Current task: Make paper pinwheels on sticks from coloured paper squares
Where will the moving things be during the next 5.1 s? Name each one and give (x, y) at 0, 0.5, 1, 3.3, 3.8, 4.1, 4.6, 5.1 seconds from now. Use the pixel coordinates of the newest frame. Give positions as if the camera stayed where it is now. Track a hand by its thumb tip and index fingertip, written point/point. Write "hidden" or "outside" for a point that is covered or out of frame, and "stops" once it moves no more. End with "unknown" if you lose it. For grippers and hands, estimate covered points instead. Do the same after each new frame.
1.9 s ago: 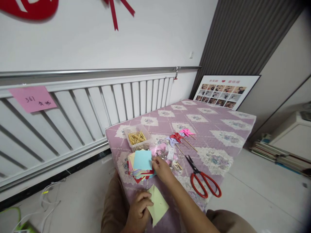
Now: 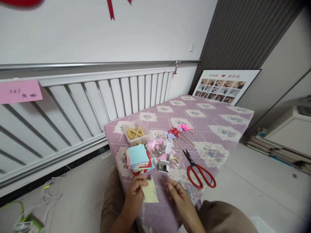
pale yellow paper square: (150, 190) (163, 188) (165, 186) (157, 170) (157, 165) (157, 167) (161, 171) (162, 173)
red-handled scissors: (196, 170) (196, 170) (196, 170) (195, 226) (186, 227) (180, 228) (182, 228) (183, 225)
left hand: (144, 187)/(147, 187) (154, 183)/(157, 187) (151, 181)/(157, 178) (155, 168)/(155, 165) (156, 165)/(152, 157) (157, 168)/(155, 161) (161, 171)/(158, 164) (163, 173)/(161, 167)
right hand: (169, 183)/(166, 179) (181, 185)/(168, 182) (168, 188)/(166, 184) outside/(186, 221) unknown

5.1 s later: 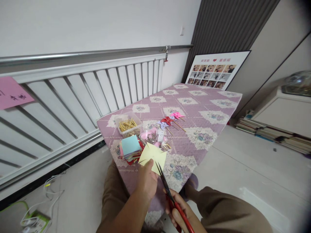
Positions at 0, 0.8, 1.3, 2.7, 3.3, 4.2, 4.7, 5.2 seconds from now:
pale yellow paper square: (153, 158) (154, 158) (154, 158) (154, 158) (154, 159) (154, 159) (145, 158) (156, 179)
red-handled scissors: (171, 199) (171, 199) (171, 198) (170, 198) (170, 199) (170, 199) (184, 195) (175, 180)
left hand: (153, 158)/(152, 153) (154, 159)/(152, 152) (153, 159)/(151, 152) (153, 159)/(152, 152) (152, 159)/(152, 153) (152, 159)/(153, 154) (143, 156)/(143, 150) (155, 174)/(159, 171)
right hand: (173, 208)/(164, 190) (169, 204)/(162, 190) (170, 204)/(162, 191) (169, 205)/(161, 191) (168, 205)/(160, 191) (168, 206)/(160, 192) (190, 198)/(178, 186) (166, 178)/(166, 166)

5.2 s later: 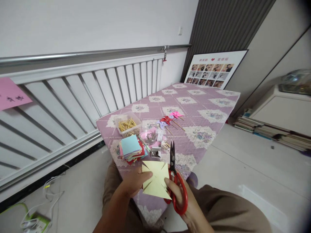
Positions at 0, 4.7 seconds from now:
pale yellow paper square: (156, 179) (149, 162)
red-handled scissors: (175, 179) (166, 198)
left hand: (155, 174)/(159, 170) (147, 162)/(145, 156)
right hand: (166, 177)/(166, 165) (166, 207)/(159, 193)

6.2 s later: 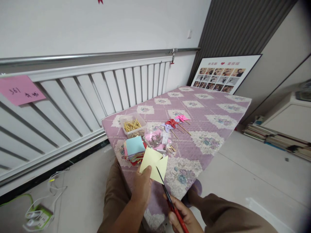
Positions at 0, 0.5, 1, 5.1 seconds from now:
pale yellow paper square: (154, 164) (148, 163) (161, 197) (151, 163)
red-handled scissors: (171, 203) (176, 197) (181, 190) (168, 202)
left hand: (153, 165)/(151, 159) (146, 163)/(146, 157) unknown

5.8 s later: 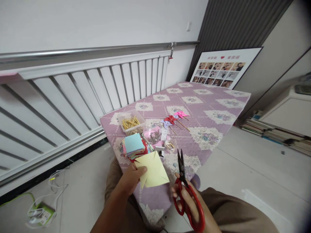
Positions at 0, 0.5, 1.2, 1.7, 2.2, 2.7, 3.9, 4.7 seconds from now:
pale yellow paper square: (152, 170) (159, 176) (162, 172) (146, 157) (143, 156) (147, 160) stops
red-handled scissors: (185, 188) (178, 180) (180, 180) (171, 197) (167, 198) (162, 198) stops
left hand: (149, 168)/(152, 164) (147, 171)/(148, 163) (161, 173)/(161, 165) (146, 157)/(145, 153) (143, 157)/(142, 154) (147, 161)/(146, 157) stops
right hand: (181, 186)/(177, 174) (166, 177)/(168, 167) (169, 175)/(172, 166) (174, 205)/(163, 189) unknown

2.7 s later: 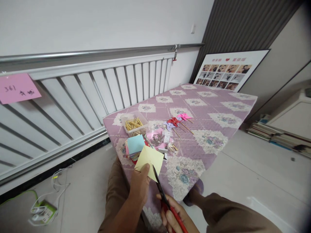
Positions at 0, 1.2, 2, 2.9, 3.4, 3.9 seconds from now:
pale yellow paper square: (150, 162) (149, 164) (149, 164) (145, 160) (159, 187) (168, 173)
red-handled scissors: (166, 202) (165, 201) (165, 200) (175, 190) (181, 184) (187, 180)
left hand: (150, 163)/(149, 159) (150, 164)/(150, 158) (150, 164)/(149, 160) (145, 161)/(143, 156) (156, 185)/(160, 175) (166, 187)/(167, 180)

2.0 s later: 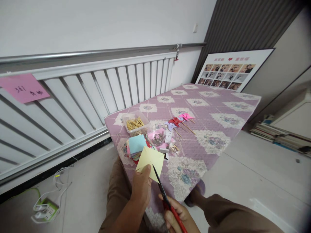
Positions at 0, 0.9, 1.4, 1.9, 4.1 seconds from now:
pale yellow paper square: (151, 164) (146, 160) (161, 187) (170, 173) (155, 162)
red-handled scissors: (166, 201) (177, 190) (183, 184) (189, 181) (172, 201)
left hand: (152, 164)/(151, 159) (146, 160)/(145, 155) (158, 185)/(162, 175) (168, 187)/(169, 180) (155, 164)/(156, 163)

